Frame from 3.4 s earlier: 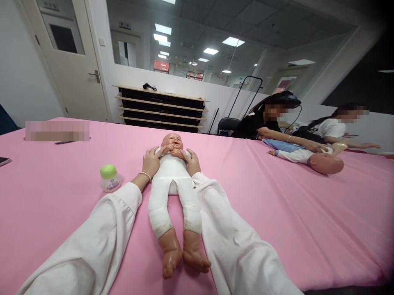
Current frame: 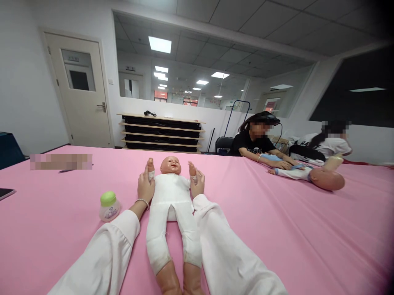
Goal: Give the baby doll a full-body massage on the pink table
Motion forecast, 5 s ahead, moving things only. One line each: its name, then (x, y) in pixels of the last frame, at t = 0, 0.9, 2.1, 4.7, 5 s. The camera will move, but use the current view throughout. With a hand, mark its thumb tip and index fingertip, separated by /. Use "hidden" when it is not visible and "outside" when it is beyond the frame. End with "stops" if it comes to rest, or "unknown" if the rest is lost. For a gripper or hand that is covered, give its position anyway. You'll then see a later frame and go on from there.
left hand: (152, 178)/(146, 165) (143, 177)/(128, 169) (146, 178)/(135, 167) (149, 179)/(143, 165) (152, 183)/(161, 171)

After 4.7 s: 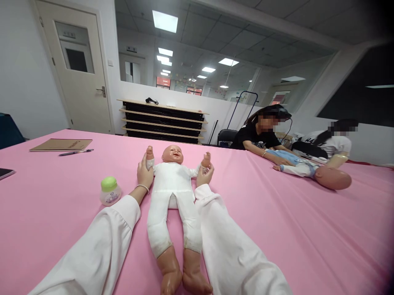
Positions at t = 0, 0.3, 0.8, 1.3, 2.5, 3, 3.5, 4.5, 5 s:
left hand: (151, 167)/(146, 153) (155, 171)/(163, 160) (152, 167)/(148, 154) (150, 164)/(141, 153) (146, 163)/(137, 154) (155, 168)/(157, 156) (146, 165)/(137, 154) (142, 165)/(129, 157) (156, 169)/(163, 159)
right hand: (198, 165)/(201, 159) (186, 170)/(183, 163) unknown

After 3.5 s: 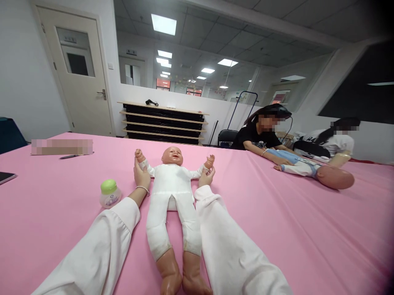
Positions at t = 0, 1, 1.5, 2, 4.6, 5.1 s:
left hand: (146, 166)/(136, 156) (141, 167)/(129, 159) (155, 171)/(163, 161) (144, 167)/(132, 159) (141, 166)/(126, 163) (144, 168)/(127, 164)

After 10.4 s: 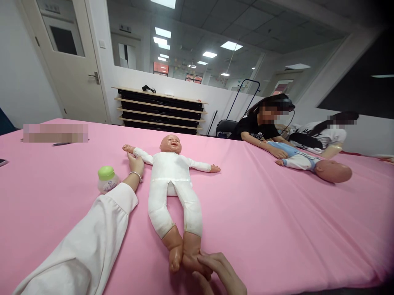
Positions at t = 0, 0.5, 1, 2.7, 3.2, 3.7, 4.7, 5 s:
right hand: (197, 270)/(199, 257) (213, 217)/(211, 209) (184, 165)/(182, 161) (192, 165)/(188, 162) (200, 176)/(196, 171) (206, 255)/(203, 243) (207, 185)/(200, 185) (201, 165)/(195, 165)

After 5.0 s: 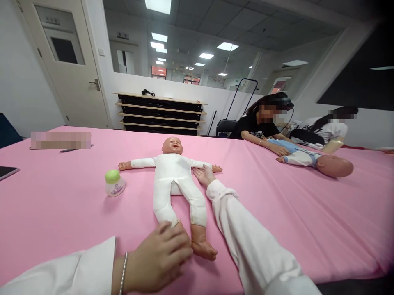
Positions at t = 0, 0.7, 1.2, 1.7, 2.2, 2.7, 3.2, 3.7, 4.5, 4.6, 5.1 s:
left hand: (183, 269)/(193, 251) (170, 255)/(178, 239) (166, 254)/(180, 239) (162, 253)/(178, 237) (160, 206)/(171, 195) (163, 188)/(168, 179) (167, 249)/(169, 250) (164, 253)/(176, 243) (159, 185)/(164, 177) (160, 185)/(165, 178) (174, 234)/(177, 228)
right hand: (203, 166)/(196, 166) (214, 163)/(210, 159) (215, 163)/(210, 158) (215, 160)/(214, 156) (180, 161)/(179, 153) (179, 162)/(179, 156) (220, 162)/(216, 159) (213, 163)/(218, 161) (182, 163)/(180, 157) (182, 165)/(182, 157) (218, 165)/(219, 161)

